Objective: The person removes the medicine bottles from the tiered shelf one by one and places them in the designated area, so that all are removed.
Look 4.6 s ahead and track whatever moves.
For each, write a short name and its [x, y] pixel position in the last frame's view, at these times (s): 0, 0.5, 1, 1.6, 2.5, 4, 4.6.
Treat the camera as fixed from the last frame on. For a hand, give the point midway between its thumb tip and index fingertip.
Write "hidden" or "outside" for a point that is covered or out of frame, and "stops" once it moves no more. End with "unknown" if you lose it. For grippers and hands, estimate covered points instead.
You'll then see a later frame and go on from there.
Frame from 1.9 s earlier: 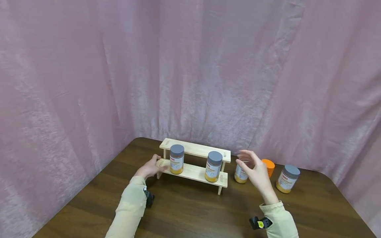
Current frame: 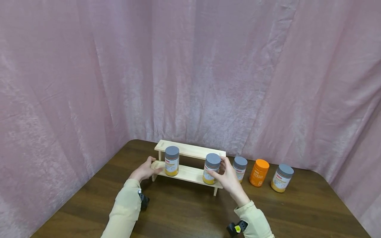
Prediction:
gray-capped white and yellow medicine bottle: [211, 169] [221, 168] [235, 170] [237, 180] [238, 184] stops
right hand: [211, 163] [220, 162] [234, 164] [236, 173] [237, 177] [219, 161] [197, 159]

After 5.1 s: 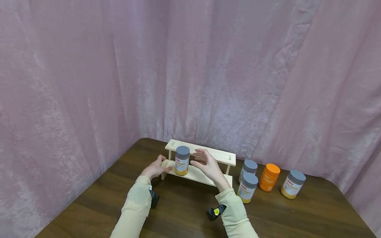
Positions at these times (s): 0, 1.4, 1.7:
gray-capped white and yellow medicine bottle: [182, 161] [188, 160] [201, 163]

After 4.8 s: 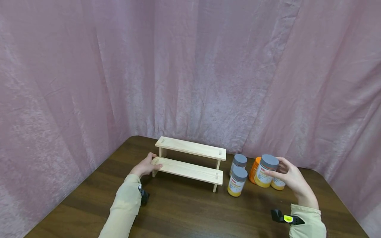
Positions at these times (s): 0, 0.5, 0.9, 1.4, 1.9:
gray-capped white and yellow medicine bottle: [266, 171] [265, 179] [263, 184] [261, 187] [261, 187]
right hand: [264, 163] [263, 172] [261, 177] [260, 180] [260, 171]

